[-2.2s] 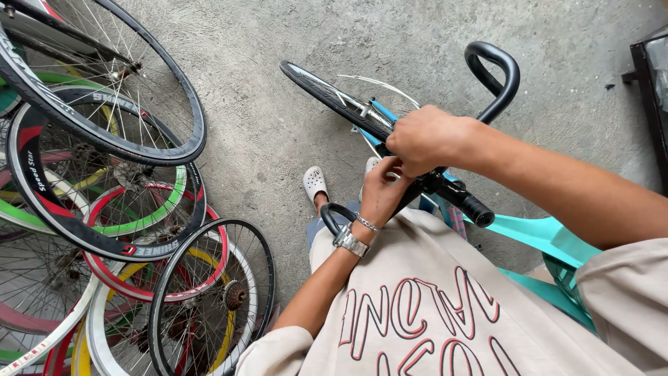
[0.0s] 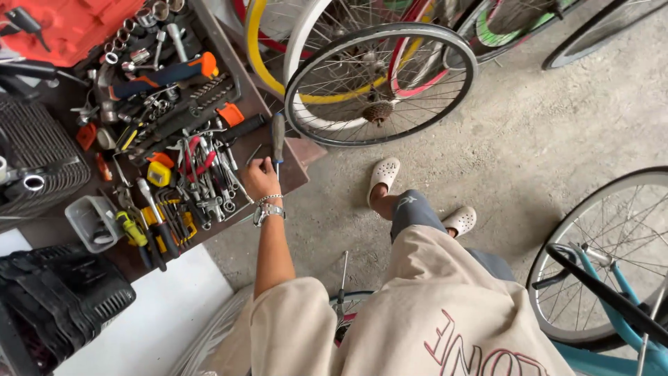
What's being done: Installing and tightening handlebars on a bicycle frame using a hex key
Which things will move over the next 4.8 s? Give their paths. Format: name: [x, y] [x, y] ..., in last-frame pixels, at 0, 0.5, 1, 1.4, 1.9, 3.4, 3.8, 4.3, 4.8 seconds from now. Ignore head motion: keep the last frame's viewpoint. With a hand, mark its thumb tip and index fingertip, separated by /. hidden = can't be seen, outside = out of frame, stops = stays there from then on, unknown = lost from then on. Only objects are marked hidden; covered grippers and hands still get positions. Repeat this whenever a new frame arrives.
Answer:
teal bicycle: hidden [656, 375] outside outside outside outside outside outside outside
left hand: [266, 160]/[261, 162] [254, 139]/[229, 147] [310, 112]/[293, 101] [554, 262]/[594, 248] [556, 300]/[551, 277] [640, 371]/[642, 355] [634, 368]/[634, 353] [634, 364]/[633, 352] [639, 363]/[650, 355]

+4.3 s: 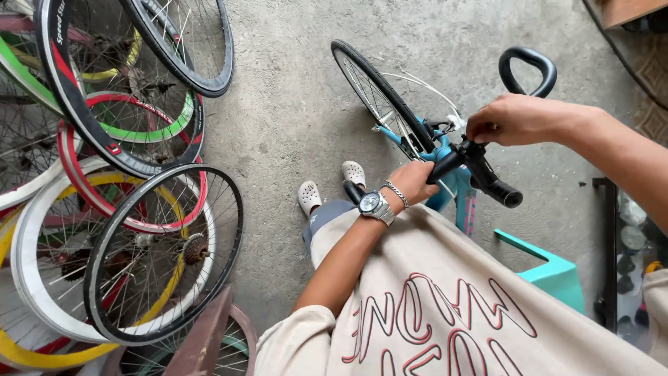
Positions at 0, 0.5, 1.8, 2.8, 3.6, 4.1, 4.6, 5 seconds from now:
teal bicycle: [455, 180] [461, 167] [462, 170] [461, 173] [475, 169] [476, 168] [475, 171] [483, 183]
black drop handlebar: [461, 155] [463, 149] [459, 155] [460, 153] [472, 145] [470, 146] [473, 146] [475, 145]
left hand: [432, 187]/[426, 179] [431, 185]/[430, 171] [430, 188]/[423, 175] [433, 187]/[424, 174] [440, 187]/[425, 174] [432, 140]/[432, 121] [443, 184]/[421, 191] [460, 178]/[451, 168]
right hand: [480, 138]/[473, 141] [464, 137]/[481, 130] [460, 147]/[474, 140] [448, 153]/[464, 146] [502, 91]/[514, 106] [495, 139]/[482, 123] [529, 113]/[515, 99] [508, 238]/[506, 230]

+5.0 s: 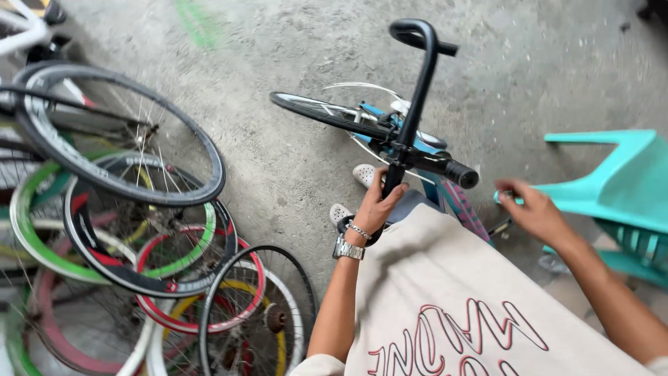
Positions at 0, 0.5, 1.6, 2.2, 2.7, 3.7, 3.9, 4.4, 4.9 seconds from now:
teal bicycle: [430, 175] [477, 208] [534, 181] [482, 205] [498, 172] [453, 119] [474, 110] [474, 108] [459, 117]
black drop handlebar: [403, 146] [380, 133] [480, 59] [404, 108] [429, 112] [457, 104] [475, 86] [477, 91] [460, 102]
left hand: [405, 186]/[396, 177] [387, 174]/[376, 142] [475, 88]/[471, 64] [397, 136]/[388, 106] [422, 139]/[415, 106] [446, 131]/[445, 94] [446, 122]/[451, 85] [454, 111]/[464, 79] [439, 127]/[448, 92]
right hand: [501, 198]/[498, 187] [559, 353]/[572, 350] [593, 319]/[614, 321] [551, 283]/[558, 278] [545, 252]/[547, 239] [631, 75]/[591, 56] [540, 60]/[528, 36] [535, 84]/[549, 69] [517, 85]/[524, 72]

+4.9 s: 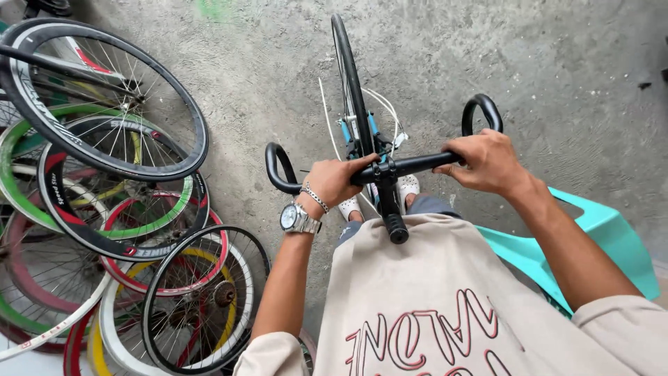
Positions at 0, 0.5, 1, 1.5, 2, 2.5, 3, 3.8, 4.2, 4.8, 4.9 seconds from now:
teal bicycle: [381, 183] [389, 192] [385, 188] [390, 190] [390, 189] [392, 189] [396, 191] [401, 194] stops
black hex key: [305, 171] [333, 166] hidden hidden hidden hidden hidden [387, 152] [395, 120] [390, 115] [389, 114]
left hand: [360, 188]/[377, 157] [345, 196]/[336, 183] [338, 197]/[333, 186] [347, 197]/[337, 191] [348, 202]/[338, 198] [354, 204]/[340, 195] [328, 181]/[337, 155] [399, 151]/[390, 144] [396, 121]/[398, 117] [391, 116]/[393, 114] [390, 116]/[392, 114]
right hand: [436, 169]/[447, 158] [442, 167]/[448, 154] [436, 169]/[444, 154] [441, 165]/[445, 145] [441, 161]/[445, 144] [442, 162]/[446, 143] [450, 154]/[451, 128] [410, 175]/[402, 173] [397, 138]/[387, 134] [392, 131]/[383, 128] [392, 133]/[382, 129]

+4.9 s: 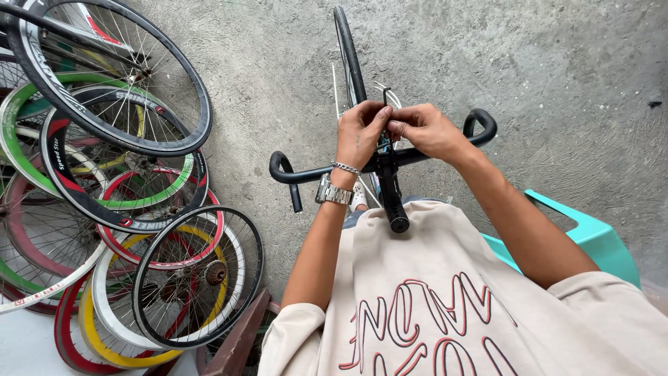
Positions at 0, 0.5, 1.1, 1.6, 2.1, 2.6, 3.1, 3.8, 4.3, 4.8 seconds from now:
black hex key: [386, 107] [386, 107] [379, 108] [367, 109] [369, 113] [367, 108] [369, 113] [370, 116] [367, 115] [376, 112]
left hand: [387, 108]/[389, 106] [399, 103]/[393, 103] [385, 94]/[381, 93] [369, 104]/[370, 102] [374, 105]/[374, 103] [374, 109]/[367, 105] [377, 110]/[371, 104] [372, 113]/[372, 108] [374, 111]/[371, 106] [383, 114]/[373, 115]
right hand: [388, 125]/[379, 121] [384, 134]/[388, 133] [381, 135]/[381, 133] [376, 142]/[368, 140] [377, 145]/[375, 146] [370, 146]/[367, 145] [367, 144]/[364, 145] [372, 146]/[374, 147] [367, 144]/[365, 145] [370, 147]/[380, 149]

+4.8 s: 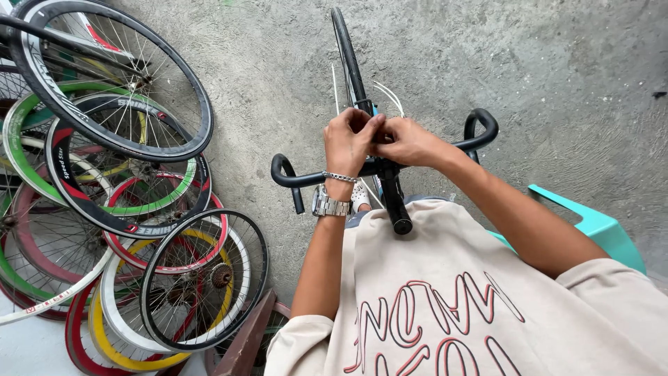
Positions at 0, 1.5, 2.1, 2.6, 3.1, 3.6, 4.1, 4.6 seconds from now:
black hex key: [376, 115] [387, 109] [384, 112] [388, 117] [407, 114] [385, 104] [386, 112] [380, 108]
left hand: [383, 116]/[373, 118] [395, 109]/[392, 113] [394, 110]/[391, 111] [394, 113]/[392, 115] [365, 132]/[372, 130] [365, 137]/[373, 140] [369, 129]/[373, 133] [383, 103]/[382, 109]
right hand: [371, 150]/[381, 151] [391, 141]/[385, 141] [386, 145]/[395, 145] [393, 144]/[393, 144] [400, 126]/[395, 125] [379, 112]/[382, 119] [382, 121]/[387, 125] [384, 131]/[391, 135]

